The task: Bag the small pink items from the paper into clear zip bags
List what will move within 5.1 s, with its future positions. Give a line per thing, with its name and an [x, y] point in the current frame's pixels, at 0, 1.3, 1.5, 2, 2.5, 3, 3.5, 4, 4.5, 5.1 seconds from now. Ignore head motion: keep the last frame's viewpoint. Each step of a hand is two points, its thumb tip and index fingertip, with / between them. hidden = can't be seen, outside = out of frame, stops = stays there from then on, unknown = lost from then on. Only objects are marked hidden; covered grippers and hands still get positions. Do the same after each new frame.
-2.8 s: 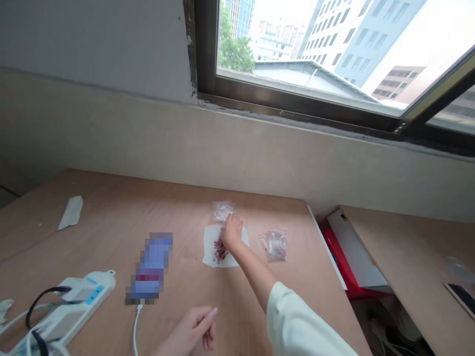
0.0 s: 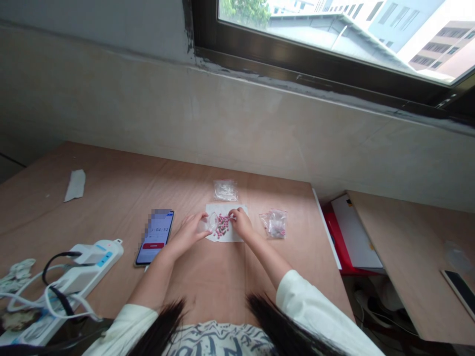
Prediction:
small clear zip bag: [211, 222] [209, 229] [209, 229] [210, 228] [212, 228] [212, 228] [211, 227] [210, 227] [211, 227] [221, 234]
left hand: [210, 231]/[209, 217] [210, 235]/[209, 223] [209, 236]/[208, 224] [211, 235]/[210, 224] [213, 235]/[211, 223] [212, 234]/[211, 223] [212, 232]/[210, 222] [211, 232]/[210, 222] [215, 233]/[213, 222] [219, 222]/[219, 223]
right hand: [232, 218]/[228, 217] [225, 234]/[226, 231] [227, 233]/[226, 231] [228, 226]/[227, 223] [222, 225]/[221, 224] [222, 224]/[221, 225] [226, 222]/[225, 224] [228, 222]/[227, 223] [228, 224]/[226, 224] [231, 225]/[230, 221]

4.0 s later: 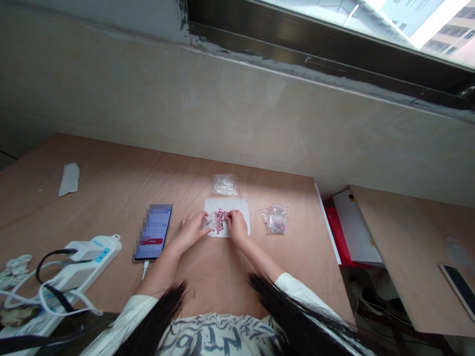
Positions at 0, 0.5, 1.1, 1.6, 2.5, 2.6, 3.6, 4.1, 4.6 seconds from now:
small clear zip bag: [209, 222] [210, 223] [220, 231] [221, 230] [226, 231] [225, 231] [277, 219] stops
left hand: [210, 228]/[209, 218] [214, 229]/[212, 218] [218, 219]/[218, 220] [217, 218]/[215, 221] [224, 220]/[221, 226] [225, 219]/[223, 225] [205, 224]/[204, 224] stops
right hand: [227, 218]/[226, 219] [228, 220]/[225, 220] [230, 222]/[230, 218] [232, 220]/[232, 223] [229, 225]/[233, 226] [230, 223]/[232, 223] [246, 196]/[246, 182] [222, 198]/[222, 193] [212, 187]/[211, 189]

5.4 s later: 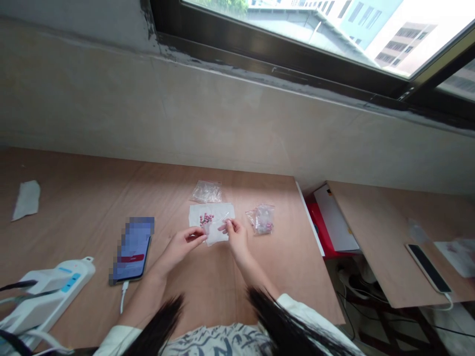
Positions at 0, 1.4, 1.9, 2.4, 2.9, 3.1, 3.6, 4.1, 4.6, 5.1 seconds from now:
small clear zip bag: [217, 227] [198, 229] [193, 227] [192, 227] [193, 227] [193, 226] [188, 226] [191, 223] stops
left hand: [207, 237]/[207, 236] [201, 237]/[203, 222] [194, 233]/[195, 219] [194, 232]/[192, 218] [194, 232]/[193, 218] [193, 232]/[191, 216] [190, 231]/[186, 217] [196, 229]/[190, 214] stops
right hand: [228, 221]/[225, 222] [211, 219]/[210, 223] [216, 216]/[212, 217] [211, 215]/[209, 214] [207, 218]/[206, 218] [200, 216]/[200, 214] [203, 214]/[200, 215] [212, 217]/[210, 215] [212, 219]/[211, 219] [214, 228]/[211, 224]

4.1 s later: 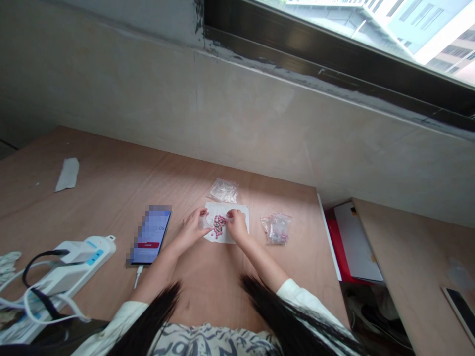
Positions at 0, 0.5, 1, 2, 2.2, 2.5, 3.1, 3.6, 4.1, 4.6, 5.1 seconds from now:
right hand: [227, 218]/[225, 216] [227, 220]/[226, 219] [228, 229]/[225, 225] [222, 221]/[221, 223] [222, 222]/[220, 221] [226, 228]/[223, 226] [223, 230]/[219, 229] [218, 222]/[217, 221] [222, 224]/[219, 222] stops

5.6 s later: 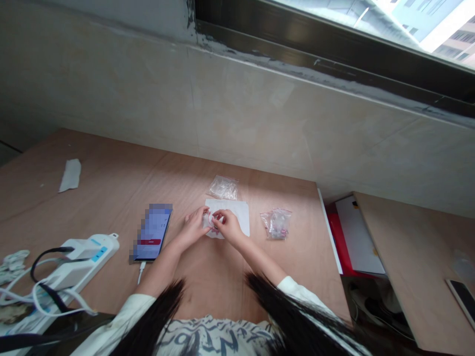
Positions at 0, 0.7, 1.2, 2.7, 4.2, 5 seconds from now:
small clear zip bag: [209, 220] [207, 219] [206, 219] [213, 226] [222, 229] [280, 222]
left hand: [211, 226]/[210, 210] [210, 226]/[209, 210] [209, 226]/[209, 210] [212, 216]/[210, 209] [223, 222]/[222, 225] [206, 226]/[204, 229]
right hand: [216, 219]/[214, 216] [225, 217]/[223, 214] [224, 215]/[222, 215] [222, 221]/[223, 220] [225, 221]/[229, 223] [291, 218]/[292, 218]

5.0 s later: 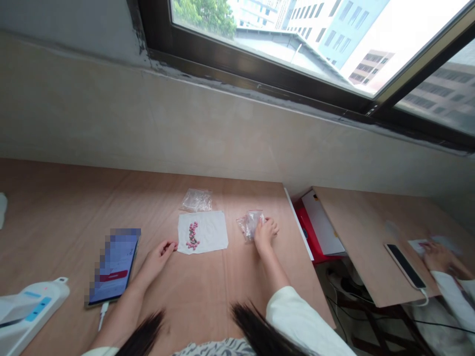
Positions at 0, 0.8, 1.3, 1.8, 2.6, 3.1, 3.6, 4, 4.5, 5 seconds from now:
small clear zip bag: hidden [195, 199] [203, 200] [215, 222] [202, 239] [193, 243] [185, 241] [181, 239] [183, 242] [178, 242]
left hand: [179, 242]/[178, 246] [174, 244]/[177, 249] [175, 244]/[177, 248] [191, 241]/[192, 233] [198, 244]/[194, 246] [189, 241]/[186, 247] [188, 249]/[195, 230] [183, 248]/[183, 230] [186, 249]/[185, 235] [182, 250]/[180, 235]
right hand: [263, 218]/[264, 218] [203, 207]/[199, 211] [218, 208]/[213, 211] [233, 224]/[231, 225] [213, 237]/[216, 237] [204, 242]/[204, 248] [199, 237]/[198, 241] [201, 243]/[197, 240] [192, 239]/[190, 238] [197, 246]/[193, 245]

